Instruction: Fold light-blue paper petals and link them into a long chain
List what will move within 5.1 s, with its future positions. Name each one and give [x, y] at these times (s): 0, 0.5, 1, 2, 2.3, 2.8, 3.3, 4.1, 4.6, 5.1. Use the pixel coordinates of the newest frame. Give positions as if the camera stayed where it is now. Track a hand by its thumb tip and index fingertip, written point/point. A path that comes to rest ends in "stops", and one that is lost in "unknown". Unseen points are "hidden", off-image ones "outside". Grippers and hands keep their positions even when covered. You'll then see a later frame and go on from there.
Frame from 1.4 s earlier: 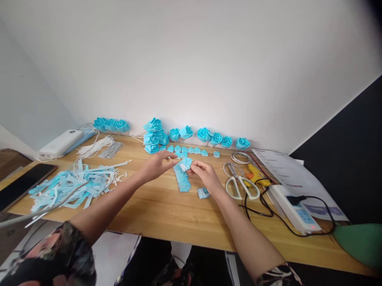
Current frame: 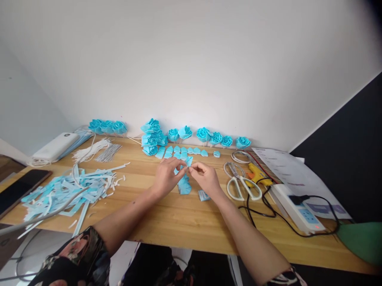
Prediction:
left hand: [186, 167]/[186, 167] [185, 167]/[186, 170] [184, 162]/[182, 161] [185, 167]/[181, 169] [183, 164]/[182, 165] [185, 168]/[186, 168] [185, 168]/[186, 169] [187, 166]/[182, 171] [185, 167]/[180, 171] [183, 162]/[180, 162]

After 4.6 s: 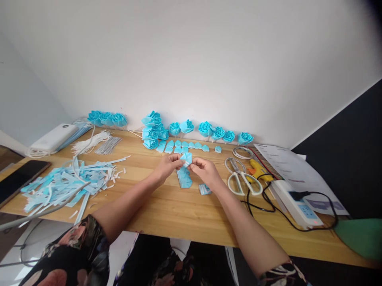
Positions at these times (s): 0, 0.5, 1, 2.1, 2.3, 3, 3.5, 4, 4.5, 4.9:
left hand: [186, 161]/[182, 165] [184, 156]/[182, 156] [187, 162]/[188, 162] [121, 163]/[116, 169] [127, 161]/[128, 154] [187, 157]/[182, 161] [186, 159]/[181, 165] [185, 159]/[181, 164] [185, 162]/[186, 163] [187, 163]/[188, 162]

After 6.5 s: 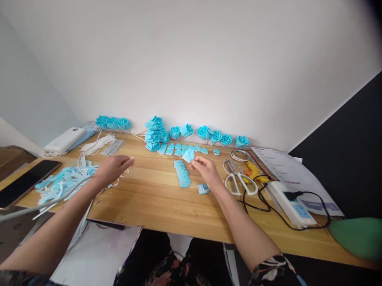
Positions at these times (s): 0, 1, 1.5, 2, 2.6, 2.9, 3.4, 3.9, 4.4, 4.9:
light-blue folded paper petal: [188, 156] [187, 168] [198, 156] [189, 167] [195, 154] [197, 153] [188, 162] stops
chain of light-blue paper petals: [182, 173] [182, 173] [182, 173] [187, 174] [190, 163] [189, 162] [180, 153] stops
left hand: [134, 160]/[129, 167] [182, 160]/[182, 171] [178, 159]/[175, 164] [182, 157]/[179, 161] [183, 154]/[193, 162] [191, 170]/[191, 172] [181, 156]/[184, 159] [182, 156]/[184, 160] [184, 157]/[186, 160] [186, 160]/[186, 160]
right hand: [192, 160]/[192, 166] [192, 161]/[190, 163] [203, 153]/[201, 154] [194, 160]/[191, 162] [202, 154]/[200, 153] [202, 153]/[202, 153] [193, 157]/[192, 160] [192, 159]/[191, 160] [194, 158]/[193, 160] [193, 156]/[190, 156]

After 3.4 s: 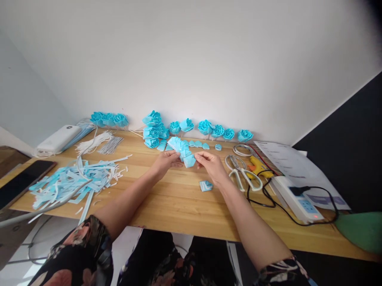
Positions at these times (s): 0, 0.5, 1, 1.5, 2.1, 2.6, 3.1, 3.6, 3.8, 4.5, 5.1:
chain of light-blue paper petals: [181, 150] [181, 150] [182, 150] [183, 149] [187, 154] stops
left hand: [182, 153]/[185, 157] [183, 153]/[185, 158] [185, 154]/[187, 158] [187, 157]/[187, 157] [191, 162]/[191, 161] [189, 161]/[190, 159] [189, 160]/[191, 156] [190, 163]/[192, 154] [190, 163]/[192, 154] [189, 164]/[191, 157] [186, 161]/[188, 156]
right hand: [195, 154]/[194, 157] [194, 156]/[193, 157] [195, 155]/[194, 157] [195, 153]/[191, 153] [189, 163]/[190, 165] [192, 161]/[189, 164] [190, 163]/[196, 168] [192, 161]/[189, 167] [189, 163]/[190, 167] [189, 163]/[189, 166] [194, 157]/[192, 165]

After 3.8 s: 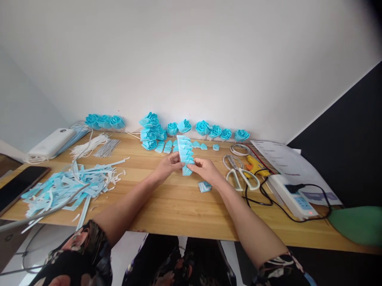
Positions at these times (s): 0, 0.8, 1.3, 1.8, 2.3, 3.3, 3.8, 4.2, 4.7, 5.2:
chain of light-blue paper petals: [186, 154] [188, 156] [185, 155] [185, 155] [187, 156] [184, 163] [183, 168] stops
left hand: [188, 165]/[190, 156] [188, 166]/[189, 158] [185, 163]/[186, 158] [184, 163]/[186, 157] [187, 165]/[189, 159] [172, 150]/[173, 148] [171, 150]/[171, 147] [171, 151]/[171, 148] [172, 161]/[173, 163] [177, 170]/[175, 171]
right hand: [187, 165]/[188, 169] [187, 165]/[187, 168] [193, 159]/[191, 167] [189, 164]/[190, 169] [187, 167]/[187, 169] [192, 169]/[195, 175] [193, 173]/[194, 172] [192, 172]/[195, 176] stops

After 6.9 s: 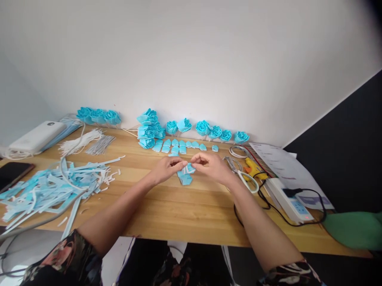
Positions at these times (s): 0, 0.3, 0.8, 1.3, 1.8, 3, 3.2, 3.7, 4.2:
small blue-and-white paper petal stack: [189, 168] [186, 162] [188, 162] [186, 161] [185, 159] [182, 156] stops
left hand: [188, 163]/[185, 171] [187, 165]/[184, 168] [187, 164]/[181, 170] [186, 162]/[177, 167] [185, 159]/[177, 165] stops
right hand: [193, 165]/[192, 165] [195, 158]/[189, 160] [189, 164]/[192, 170] [193, 161]/[191, 167] [205, 149]/[202, 149] [205, 130]/[205, 121] [197, 128]/[199, 119] [185, 122]/[192, 114] [184, 127]/[190, 119]

